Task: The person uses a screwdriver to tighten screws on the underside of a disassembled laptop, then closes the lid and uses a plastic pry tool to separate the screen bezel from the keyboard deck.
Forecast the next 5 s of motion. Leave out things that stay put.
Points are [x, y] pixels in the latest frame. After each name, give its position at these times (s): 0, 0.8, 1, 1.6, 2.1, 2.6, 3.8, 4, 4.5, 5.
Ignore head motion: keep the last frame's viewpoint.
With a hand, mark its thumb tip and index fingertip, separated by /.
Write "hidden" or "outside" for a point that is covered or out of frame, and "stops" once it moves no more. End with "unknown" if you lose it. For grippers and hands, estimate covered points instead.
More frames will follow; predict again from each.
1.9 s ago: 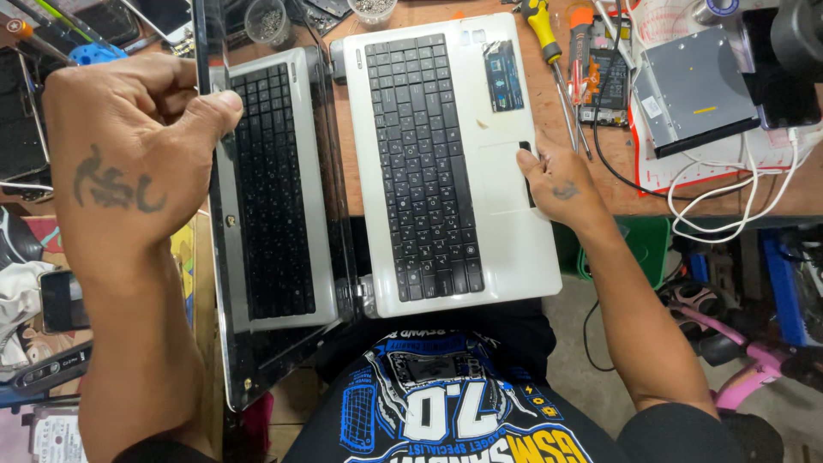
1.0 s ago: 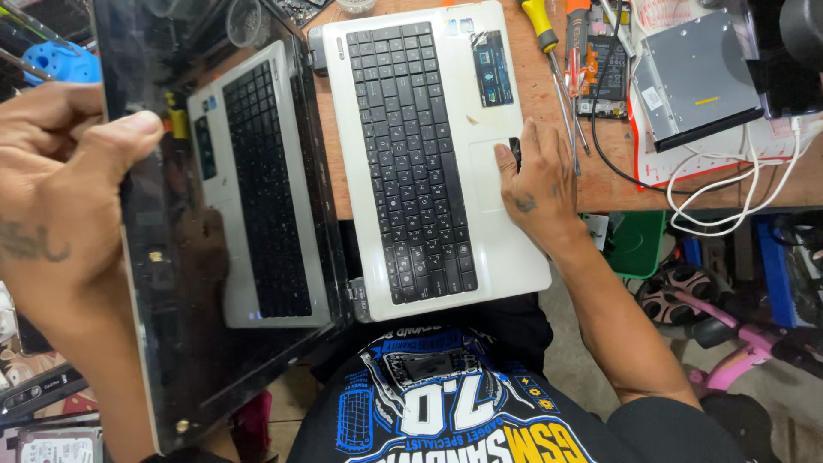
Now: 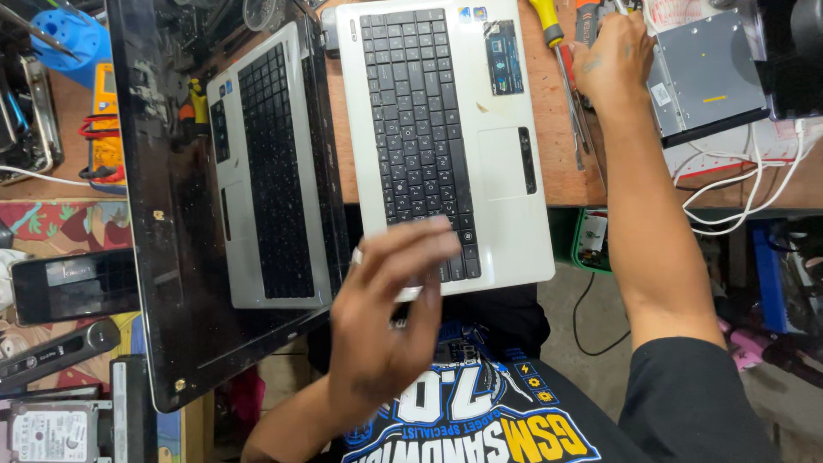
white laptop with black screen: [356, 167] [348, 177] [344, 174] [334, 176] [338, 177] [338, 179] stops
orange and gray pry tool: [588, 21] [521, 126] [443, 186] [402, 217] [411, 192] [347, 183] [424, 169] [441, 227] [432, 269] [415, 269]
left hand: [430, 279]/[442, 242] [388, 269]/[365, 215] [383, 280]/[360, 227] [383, 287]/[359, 230] [386, 287]/[364, 230] [387, 286]/[365, 232] [385, 299]/[371, 242] [385, 297]/[366, 240] [385, 302]/[373, 242] [384, 303]/[373, 243]
right hand: [576, 49]/[601, 34] [493, 142]/[506, 135] [427, 195]/[441, 162] [392, 214]/[405, 199] [396, 192]/[415, 188] [346, 217]/[371, 190] [411, 188]/[423, 176] [434, 240]/[439, 223] [423, 283]/[425, 267] [410, 283]/[409, 264]

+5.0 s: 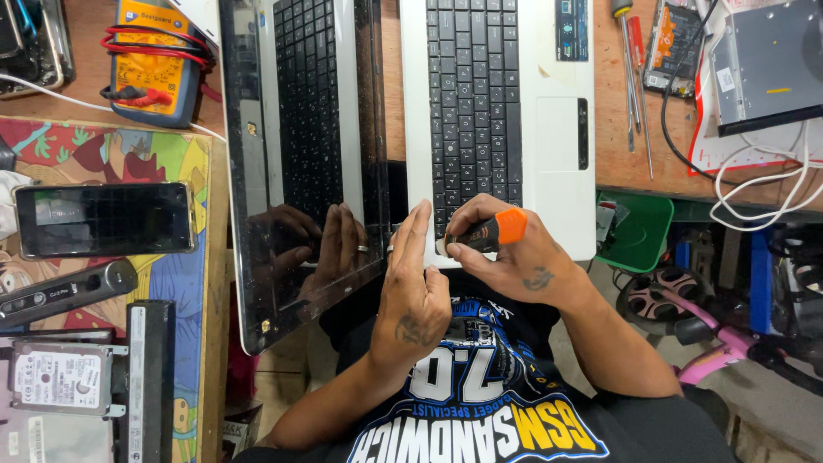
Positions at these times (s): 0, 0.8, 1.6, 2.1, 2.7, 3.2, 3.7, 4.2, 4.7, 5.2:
orange and gray pry tool: [486, 233] [480, 224] [401, 205] [386, 191] [414, 169] [505, 101] [482, 72] [499, 71] [489, 63] [404, 50]
left hand: [427, 268]/[421, 205] [424, 268]/[419, 202] [416, 270]/[395, 219] [415, 265]/[388, 210] [418, 265]/[389, 199] [433, 266]/[405, 200] [438, 265]/[410, 202] stops
right hand: [455, 250]/[457, 231] [451, 249]/[454, 215] [417, 244]/[384, 171] [401, 234]/[375, 157] [411, 209]/[404, 156] [473, 122]/[489, 89] [455, 96]/[466, 63] [477, 88]/[484, 62] [461, 88]/[469, 61] [410, 85]/[417, 55]

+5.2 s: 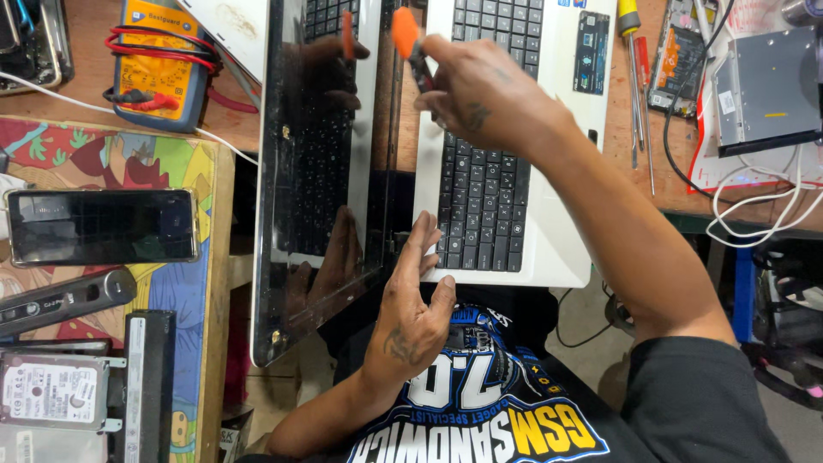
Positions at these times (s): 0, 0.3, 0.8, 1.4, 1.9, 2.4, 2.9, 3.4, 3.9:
orange and gray pry tool: [418, 62] [416, 53] [437, 42] outside [605, 1] [660, 61] [699, 100] [603, 150] [615, 154]
black laptop keyboard: [490, 126] [490, 126] [494, 126] [497, 126] [500, 122] [493, 128] [495, 134] [552, 136] [583, 133]
left hand: [447, 279]/[421, 213] [451, 272]/[425, 210] [455, 233]/[430, 184] [463, 222]/[433, 168] [468, 181]/[461, 156] [454, 180]/[456, 158] [456, 181]/[454, 156] [531, 210]/[524, 167] [596, 292]/[579, 205]
right hand: [422, 97]/[430, 68] [419, 86]/[423, 39] [428, 64]/[432, 44] outside outside [630, 75]/[650, 40] [673, 114]/[678, 81] [582, 161]/[573, 143] [585, 181]/[595, 122]

